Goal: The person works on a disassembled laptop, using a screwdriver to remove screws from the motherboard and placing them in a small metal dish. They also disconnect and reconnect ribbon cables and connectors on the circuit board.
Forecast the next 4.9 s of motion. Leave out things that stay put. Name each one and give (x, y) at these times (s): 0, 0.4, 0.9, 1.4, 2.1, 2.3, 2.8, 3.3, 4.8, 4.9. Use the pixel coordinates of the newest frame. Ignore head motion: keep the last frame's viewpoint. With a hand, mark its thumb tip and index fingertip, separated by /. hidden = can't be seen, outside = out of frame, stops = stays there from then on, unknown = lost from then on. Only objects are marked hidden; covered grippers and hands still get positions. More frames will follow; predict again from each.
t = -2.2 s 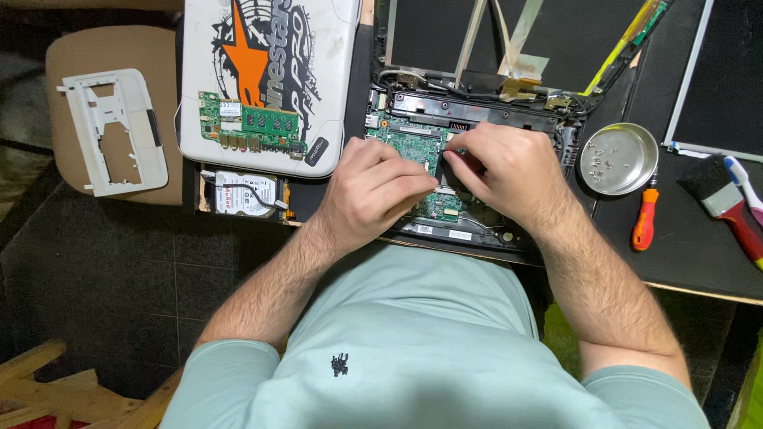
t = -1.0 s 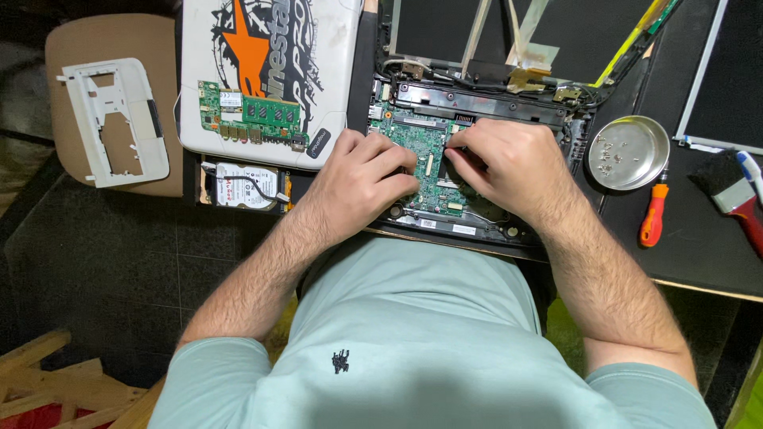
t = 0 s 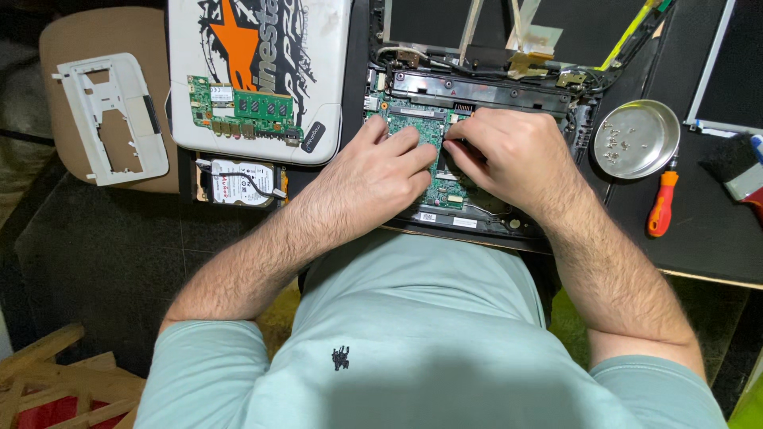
left hand: (422, 171)/(416, 178) (428, 177)/(422, 181) (418, 186)/(421, 172) (421, 185)/(423, 174) (423, 216)/(417, 196) (425, 226)/(421, 196) (418, 195)/(413, 185) (431, 161)/(415, 181) (383, 214)/(370, 209) (384, 213)/(368, 208)
right hand: (452, 139)/(452, 139) (453, 138)/(453, 139) (452, 134)/(453, 136) (450, 128)/(450, 131) (453, 125)/(454, 126) (451, 124)/(452, 126) (449, 123)/(450, 126) (450, 123)/(453, 126) (528, 233)/(541, 233) (525, 234)/(536, 232)

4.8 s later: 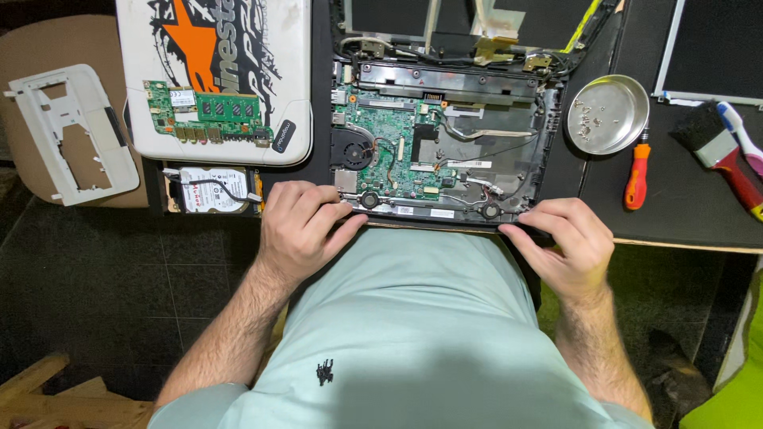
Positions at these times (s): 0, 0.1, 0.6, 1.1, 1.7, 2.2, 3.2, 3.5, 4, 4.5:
left hand: (362, 213)/(348, 209) (363, 212)/(346, 208) (435, 188)/(421, 192) (425, 196)/(412, 202) (428, 198)/(412, 204) (427, 198)/(411, 205) (427, 198)/(413, 204) (431, 196)/(418, 199) (435, 201)/(426, 194) (450, 205)/(443, 188)
right hand: (509, 220)/(521, 218) (506, 221)/(516, 218) (475, 155)/(469, 158) (462, 145)/(467, 153) (463, 178)/(469, 178) (464, 176)/(465, 179) (465, 175)/(464, 179) stops

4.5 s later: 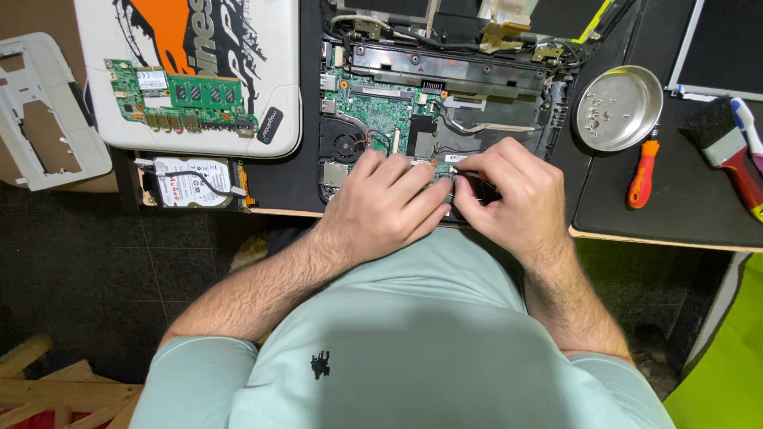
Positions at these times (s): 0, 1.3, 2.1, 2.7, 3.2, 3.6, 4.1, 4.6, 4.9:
left hand: (450, 203)/(443, 185) (441, 197)/(426, 194) stops

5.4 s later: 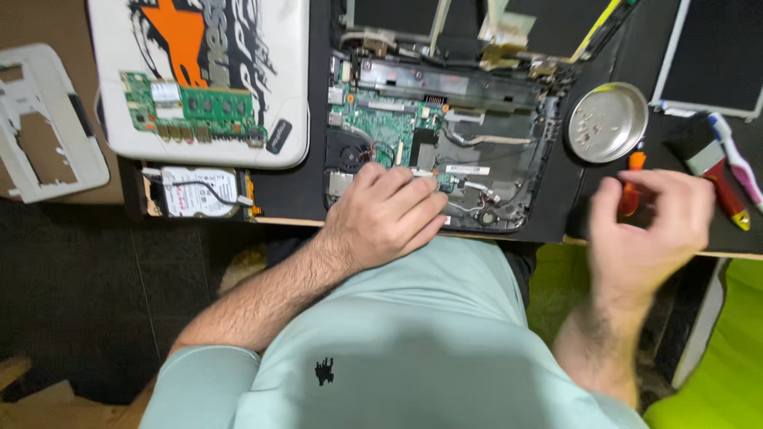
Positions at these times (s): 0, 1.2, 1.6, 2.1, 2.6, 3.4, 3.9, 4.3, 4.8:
orange-handled screwdriver: (632, 182) (534, 171) (511, 177) (513, 181) (511, 185) stops
left hand: (449, 210)/(439, 199) (465, 236)/(457, 185) (465, 232)/(459, 183) stops
right hand: (612, 180)/(624, 178) (499, 169)/(540, 157) (479, 176)/(516, 168) (483, 176)/(517, 173) (482, 179)/(514, 177) (481, 179)/(513, 177) (479, 181)/(511, 180) (477, 179)/(508, 178) (481, 180)/(514, 181)

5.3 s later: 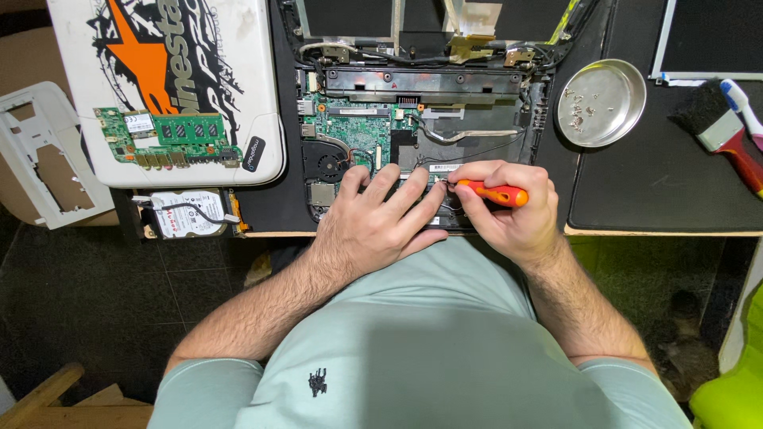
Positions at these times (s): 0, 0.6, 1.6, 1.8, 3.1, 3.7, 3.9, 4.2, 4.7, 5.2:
right hand: (455, 184)/(486, 181) (457, 186)/(488, 185) (454, 187)/(484, 186) (457, 186)/(487, 185) (458, 188)/(490, 187) (473, 187)/(492, 198) (472, 187)/(493, 198) (472, 186)/(493, 197) (471, 185)/(492, 197) (466, 181)/(461, 187)

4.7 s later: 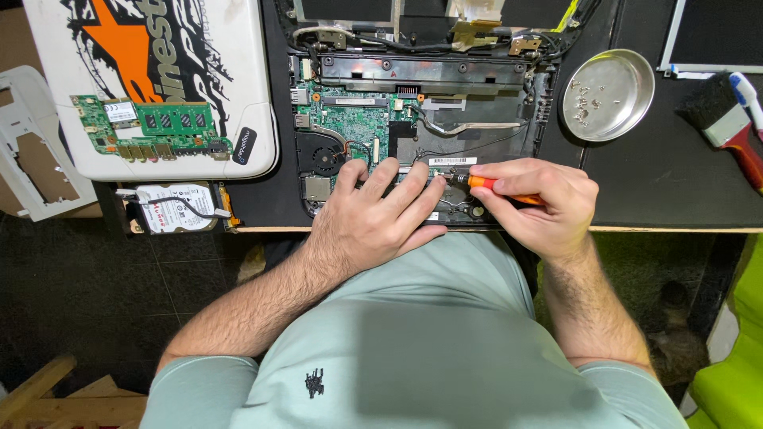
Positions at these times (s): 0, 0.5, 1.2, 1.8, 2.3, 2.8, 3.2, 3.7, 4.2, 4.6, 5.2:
orange-handled screwdriver: (500, 187) (494, 184) (494, 186) (495, 185) (494, 186) (492, 185) (492, 187) (493, 188) (503, 189) (564, 198) (560, 189)
left hand: (447, 228)/(437, 181) (447, 226)/(438, 181) (447, 228)/(439, 181) (448, 227)/(439, 181) (448, 227)/(439, 181) (447, 227)/(439, 180) (451, 228)/(439, 179) (446, 228)/(436, 185) (449, 228)/(437, 185) (460, 220)/(446, 179) (470, 174)/(463, 178)
right hand: (472, 181)/(494, 193) (468, 176)/(462, 183) (465, 180)/(461, 185) (467, 179)/(464, 186) (467, 179)/(463, 185) (466, 179)/(462, 185) (465, 179)/(461, 187) (466, 181)/(462, 190) (479, 178)/(477, 189) (538, 179)/(545, 176) (538, 170)/(544, 162)

